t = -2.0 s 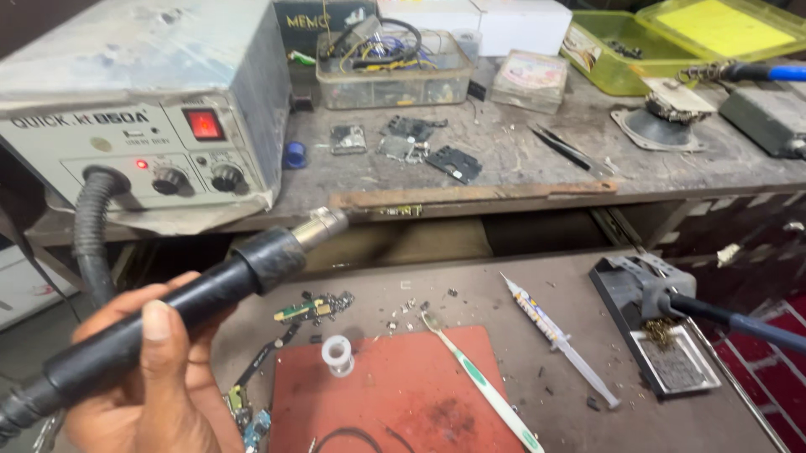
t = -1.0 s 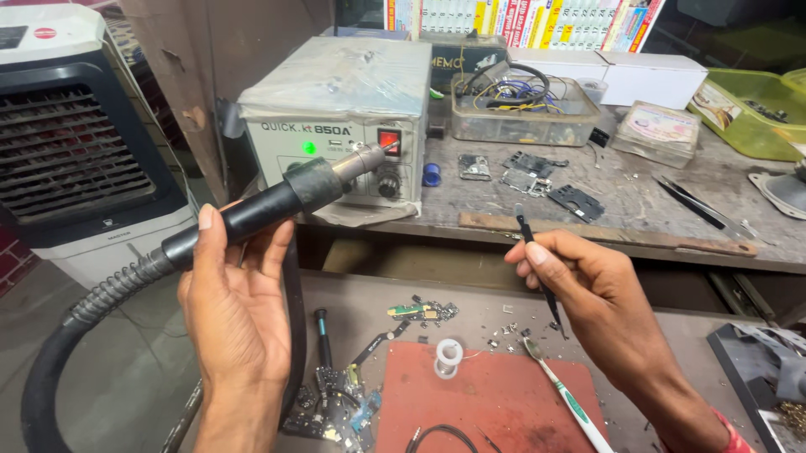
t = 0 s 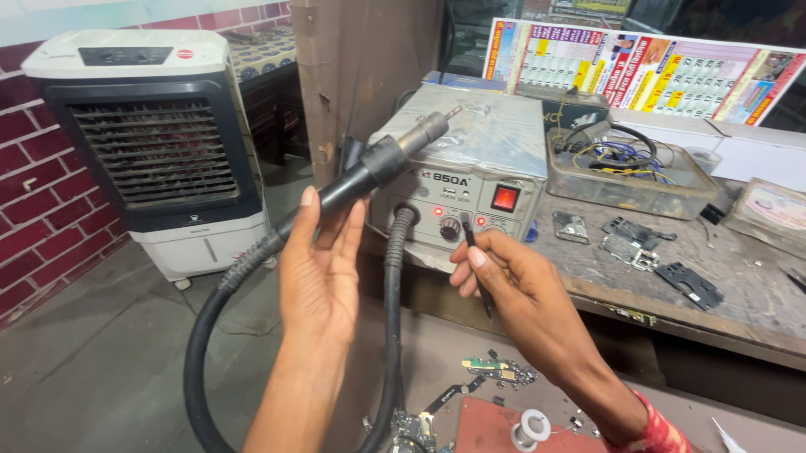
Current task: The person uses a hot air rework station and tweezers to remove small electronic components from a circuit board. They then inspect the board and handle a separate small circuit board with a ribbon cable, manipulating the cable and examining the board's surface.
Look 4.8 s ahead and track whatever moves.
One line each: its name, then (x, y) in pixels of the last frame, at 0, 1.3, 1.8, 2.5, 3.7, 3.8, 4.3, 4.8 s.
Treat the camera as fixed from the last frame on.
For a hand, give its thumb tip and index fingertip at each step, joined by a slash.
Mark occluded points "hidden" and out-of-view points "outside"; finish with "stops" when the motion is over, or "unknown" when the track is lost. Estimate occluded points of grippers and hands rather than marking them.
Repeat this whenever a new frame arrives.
black hot air gun handpiece with hose: (359, 180) (361, 143) (360, 144) (368, 147) (373, 148) (372, 150) (382, 169) (382, 169)
black tweezers: (477, 264) (420, 201) (448, 200) (492, 205) (553, 207) (561, 210) (586, 210) (585, 216)
left hand: (309, 197)/(322, 198) (342, 161)/(338, 169) (340, 165)/(340, 174) (352, 172)/(349, 183) (352, 181)/(354, 189) (354, 188)/(354, 196) (530, 231)/(511, 205) (537, 226)/(542, 184)
right hand: (471, 255)/(455, 266) (420, 202)/(417, 204) (448, 202)/(441, 204) (499, 212)/(488, 203) (557, 217)/(542, 210) (566, 220)/(551, 212) (592, 223)/(582, 199) (589, 230)/(583, 198)

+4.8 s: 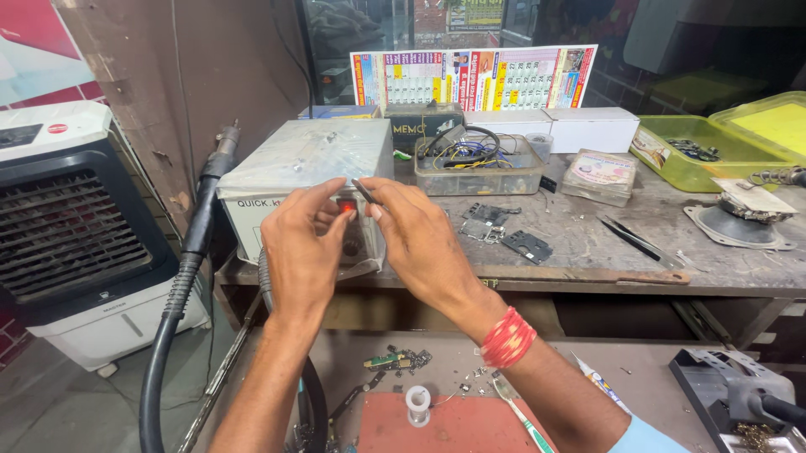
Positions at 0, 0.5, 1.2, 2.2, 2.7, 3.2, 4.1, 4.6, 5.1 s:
black tweezers: (369, 198) (367, 203) (363, 202) (452, 269) (488, 352) (516, 403) (512, 424) (506, 430) (511, 425)
left hand: (351, 214)/(342, 178) (352, 211)/(345, 176) (357, 218)/(346, 175) (424, 297)/(420, 250) (426, 404)/(419, 366) (420, 439)/(418, 394) outside/(409, 383) outside/(398, 412) outside/(336, 403)
right hand: (375, 208)/(363, 183) (376, 218)/(369, 196) (371, 219)/(366, 200) (450, 264)/(437, 251) (491, 350)/(475, 338) (520, 404)/(507, 389) (506, 445)/(501, 421) outside/(493, 434) (499, 444)/(501, 429)

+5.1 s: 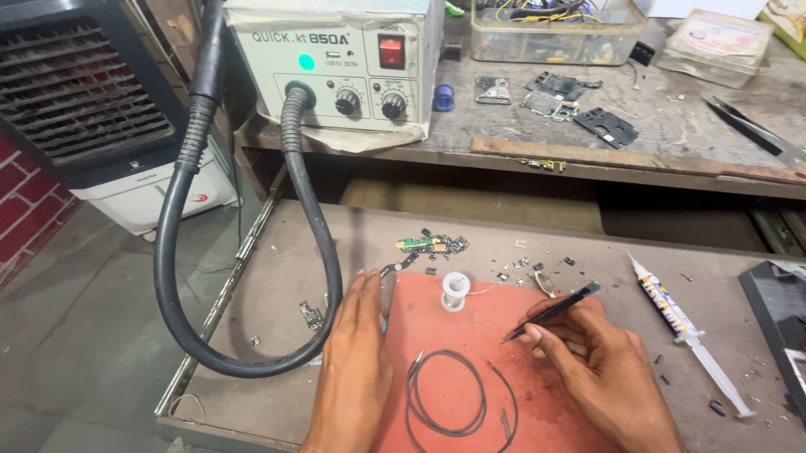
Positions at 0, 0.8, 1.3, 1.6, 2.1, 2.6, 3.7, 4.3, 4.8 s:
black tweezers: (552, 312) (544, 314) (514, 312) (476, 311) (442, 294) (431, 304) (451, 278) (474, 287) (469, 291)
short black ribbon cable: hidden hidden hidden hidden hidden hidden hidden (401, 289) (436, 309)
left hand: (367, 330)/(369, 276) (306, 310)/(320, 268) (327, 308)/(327, 278) (335, 312)/(330, 280) (349, 334)/(325, 276) (357, 335)/(343, 283) (354, 301)/(342, 266) (398, 305)/(391, 287) (428, 318)/(424, 308)
right hand: (536, 329)/(538, 315) (534, 329)/(534, 302) (508, 331)/(507, 308) (465, 331)/(464, 315) (427, 309)/(421, 291) (426, 317)/(418, 299) (447, 288)/(442, 274) (478, 284)/(453, 290) (448, 296)/(436, 291)

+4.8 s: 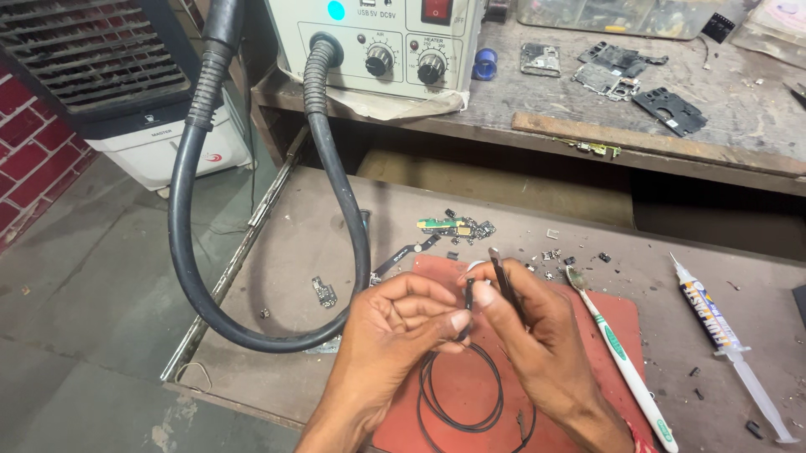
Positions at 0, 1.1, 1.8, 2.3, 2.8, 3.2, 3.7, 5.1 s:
black tweezers: (508, 289) (566, 276) (572, 277) (573, 278) (572, 275) (560, 278) (554, 286) (539, 285)
short black ribbon cable: (469, 306) (475, 283) (478, 282) (474, 285) (497, 275) (494, 300) (487, 311) hidden
small blue circuit board: (390, 333) (390, 333) (390, 333) (390, 333) (390, 333) (390, 333) (395, 334) (456, 285)
left hand: (459, 316)/(454, 303) (439, 319)/(427, 279) (439, 316)/(430, 274) (434, 317)/(430, 281) (424, 318)/(431, 289) (360, 312)/(372, 268) (401, 339)/(403, 281) (441, 305)/(440, 272)
right hand: (483, 293)/(468, 286) (521, 261)/(506, 255) (516, 269)/(510, 251) (520, 268)/(515, 256) (521, 263)/(516, 255) (508, 272)/(501, 257) (494, 286)/(488, 270) (488, 284)/(483, 278)

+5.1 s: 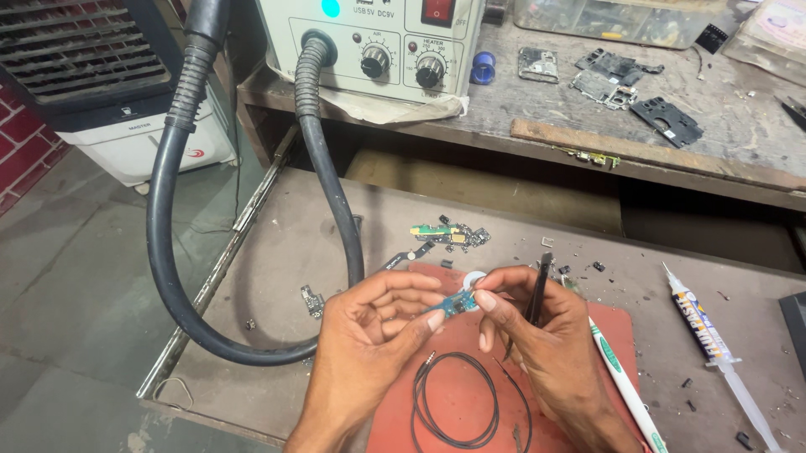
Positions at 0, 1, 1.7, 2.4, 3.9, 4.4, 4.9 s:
black tweezers: (536, 299) (533, 296) (536, 300) (533, 303) (524, 310) stops
small blue circuit board: (455, 305) (449, 300) (449, 298) (449, 299) (441, 335) stops
small dark circuit board: (376, 355) (376, 355) (376, 355) (376, 355) (398, 337) (428, 325) (421, 307)
left hand: (437, 320)/(436, 285) (435, 317)/(427, 270) (357, 330)/(357, 280) (374, 351)/(370, 281) (401, 348)/(398, 287) (426, 342)/(426, 305) (432, 318)/(428, 273)
right hand: (484, 297)/(479, 291) (481, 297)/(474, 288) (481, 300)/(475, 290) (478, 300)/(472, 290) (474, 301)/(472, 289) (471, 308)/(468, 296) (473, 312)/(466, 299)

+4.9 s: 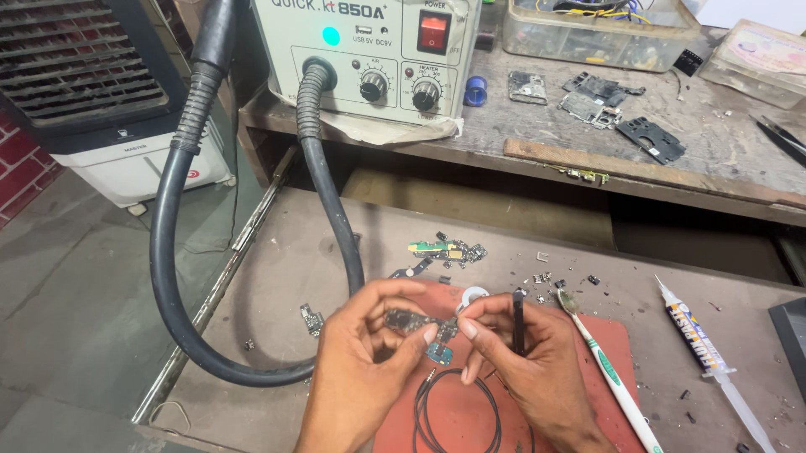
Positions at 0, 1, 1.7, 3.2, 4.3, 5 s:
black tweezers: (519, 328) (516, 327) (522, 324) (525, 328) (526, 325) (542, 327)
small dark circuit board: (419, 325) (444, 295) (452, 290) (448, 297) (445, 293) (413, 283)
left hand: (430, 336)/(425, 290) (439, 302)/(439, 274) (449, 321)/(446, 283) (451, 327)/(435, 283) (447, 324)/(415, 284) (418, 316)/(388, 280)
right hand: (470, 328)/(463, 315) (466, 330)/(459, 322) (469, 327)/(462, 316) (474, 328)/(462, 317) (471, 322)/(458, 320) (512, 325)/(477, 294)

